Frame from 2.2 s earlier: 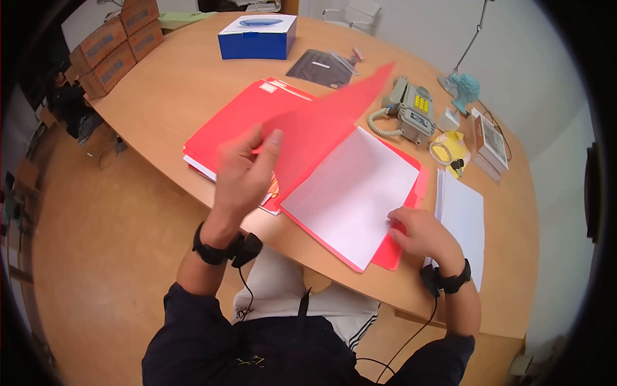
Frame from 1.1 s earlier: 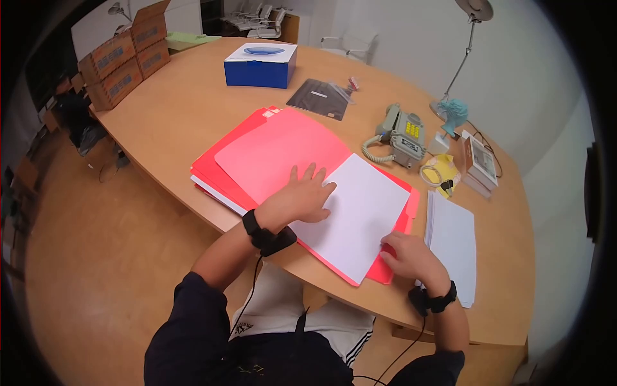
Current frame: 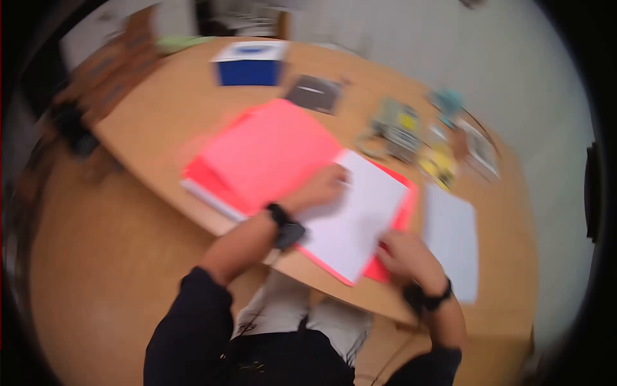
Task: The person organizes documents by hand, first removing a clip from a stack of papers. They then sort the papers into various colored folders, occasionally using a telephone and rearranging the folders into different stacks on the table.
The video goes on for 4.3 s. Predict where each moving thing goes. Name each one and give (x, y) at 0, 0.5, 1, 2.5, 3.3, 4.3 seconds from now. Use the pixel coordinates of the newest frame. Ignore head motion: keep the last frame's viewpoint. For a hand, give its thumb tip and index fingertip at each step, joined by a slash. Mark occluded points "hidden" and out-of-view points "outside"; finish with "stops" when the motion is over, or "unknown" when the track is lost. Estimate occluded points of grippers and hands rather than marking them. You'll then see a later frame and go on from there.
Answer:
red folder with top tab: (304, 169) (304, 169) (304, 169) (306, 201) (342, 194) (357, 215)
white paper sheet: (354, 214) (354, 214) (354, 214) (360, 219) (353, 263) (449, 241)
left hand: (340, 187)/(343, 183) (340, 186)/(343, 185) (324, 208)/(325, 193) (285, 230)/(286, 215) (297, 231)/(323, 202) (325, 264)/(332, 228)
right hand: (381, 251)/(384, 247) (378, 242)/(380, 240) (381, 234)/(383, 233) (390, 281)/(393, 252) (383, 316)/(377, 302) (472, 286)/(467, 275)

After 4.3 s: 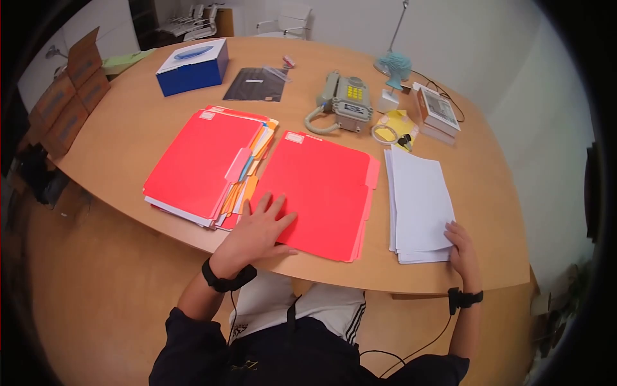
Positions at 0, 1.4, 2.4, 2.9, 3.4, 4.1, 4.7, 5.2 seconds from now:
red folder with middle tab: (201, 161) (207, 161) (298, 207) (308, 198) (306, 196) (316, 199) stops
left hand: (294, 251)/(293, 214) (205, 210)/(202, 204) (332, 263)/(331, 256) (309, 220)/(302, 201) (293, 166)/(290, 144) (281, 152)/(284, 150) stops
right hand: (456, 244)/(447, 235) (432, 230)/(424, 225) (371, 248)/(358, 231) (371, 245)/(364, 238) (357, 239)/(353, 234) (344, 270)/(336, 267) (370, 336)/(362, 337) (389, 319)/(395, 313)

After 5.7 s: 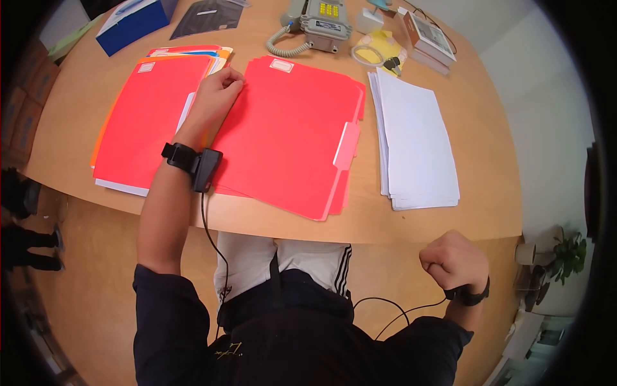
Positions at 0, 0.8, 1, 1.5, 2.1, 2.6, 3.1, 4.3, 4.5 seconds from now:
red folder with middle tab: (287, 135) (287, 135) (287, 135) (287, 135) (287, 135) (282, 137) (262, 121) (264, 105) (262, 96)
white paper sheet: hidden hidden hidden hidden hidden hidden (270, 113) (298, 151) (300, 147)
left hand: (240, 81)/(243, 83) (241, 84)/(243, 86) (241, 84)/(244, 86) (241, 84)/(244, 86) (263, 164)/(268, 115) (262, 203)/(267, 160) (238, 159)/(236, 152) (219, 167)/(221, 177) (214, 174)/(218, 162)
right hand: (437, 265)/(435, 268) (425, 242)/(416, 225) (427, 246)/(418, 235) (430, 255)/(423, 254) (421, 200)/(442, 213) (370, 145)/(398, 154) (356, 141)/(343, 125) (326, 139)/(314, 121) (335, 134)/(332, 114)

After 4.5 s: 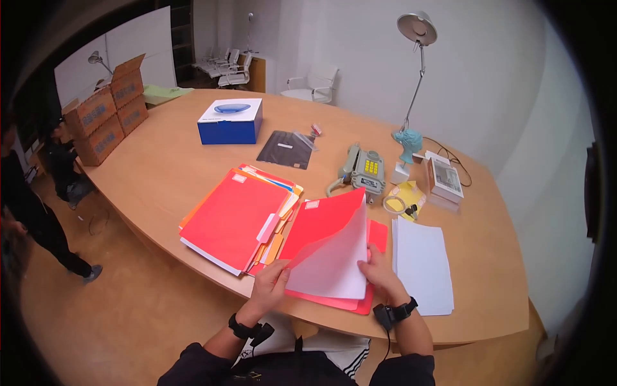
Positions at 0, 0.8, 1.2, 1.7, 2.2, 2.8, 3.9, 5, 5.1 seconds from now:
red folder with middle tab: (323, 234) (323, 253) (321, 252) (240, 173) (283, 194) (351, 243) (382, 247) stops
white paper sheet: (337, 268) (431, 259) (424, 266) stops
red folder with middle tab: (234, 219) (234, 219) (234, 219) (234, 219) (234, 219) (234, 219) (232, 194) (328, 240) (331, 241)
left hand: (289, 270)/(292, 264) (288, 279)/(269, 264) (275, 267)/(262, 267) (193, 223)/(200, 223) (207, 233)/(213, 232) (297, 262)/(297, 260) (227, 227)/(222, 231) (348, 276)/(325, 279) (356, 280)/(332, 281)
right hand: (361, 262)/(361, 249) (460, 272)/(457, 274) (453, 277)/(450, 277) stops

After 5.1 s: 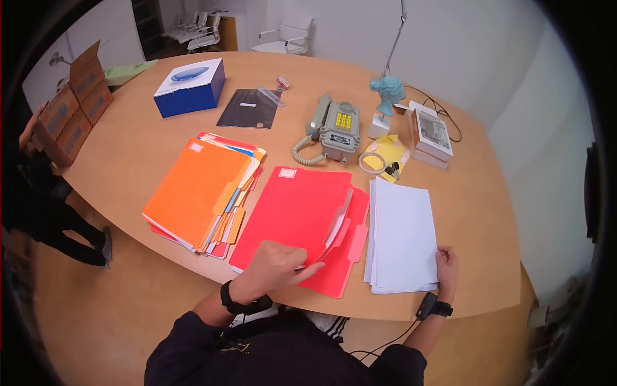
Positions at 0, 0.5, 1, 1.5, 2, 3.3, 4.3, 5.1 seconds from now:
red folder with middle tab: (294, 214) (289, 210) (283, 227) (281, 229) (290, 224) (292, 217) (289, 227) (289, 227)
white paper sheet: (336, 222) (288, 244) (297, 252) (305, 258) (311, 264) (343, 230) (336, 230) (333, 228)
left hand: (319, 265)/(290, 268) (277, 230)/(260, 245) (295, 257)/(278, 265) (310, 298)/(299, 284) (276, 279)/(283, 252) (261, 265)/(267, 244) (280, 331)/(283, 323) (281, 322)/(278, 319)
right hand: (438, 252)/(439, 250) (460, 268)/(460, 264) (329, 281)/(336, 248) (319, 271)/(323, 263) (332, 262)/(336, 258) (336, 268)/(340, 257) (336, 274)/(339, 264) (332, 276)/(336, 269)

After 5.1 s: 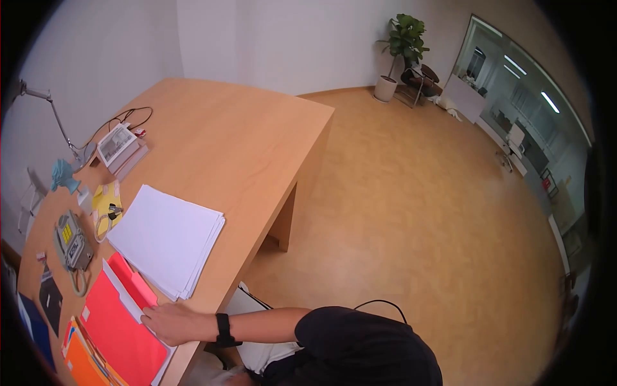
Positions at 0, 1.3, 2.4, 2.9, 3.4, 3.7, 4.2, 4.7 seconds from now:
white paper sheet: (130, 301) (106, 289) (166, 221) (163, 225) (159, 230) stops
orange folder: (85, 365) (85, 365) (85, 365) (85, 365) (85, 365) outside outside (122, 341)
left hand: (232, 374)/(229, 375) (99, 355)/(94, 348) (95, 332)/(91, 329) (94, 334)/(89, 329) (104, 374)/(88, 370) outside/(104, 382) (96, 384)/(98, 385) (133, 327)/(132, 328)
right hand: (160, 329)/(154, 322) (126, 290)/(114, 287) (196, 201)/(188, 192) (195, 204)/(187, 199) (194, 206)/(187, 204) stops

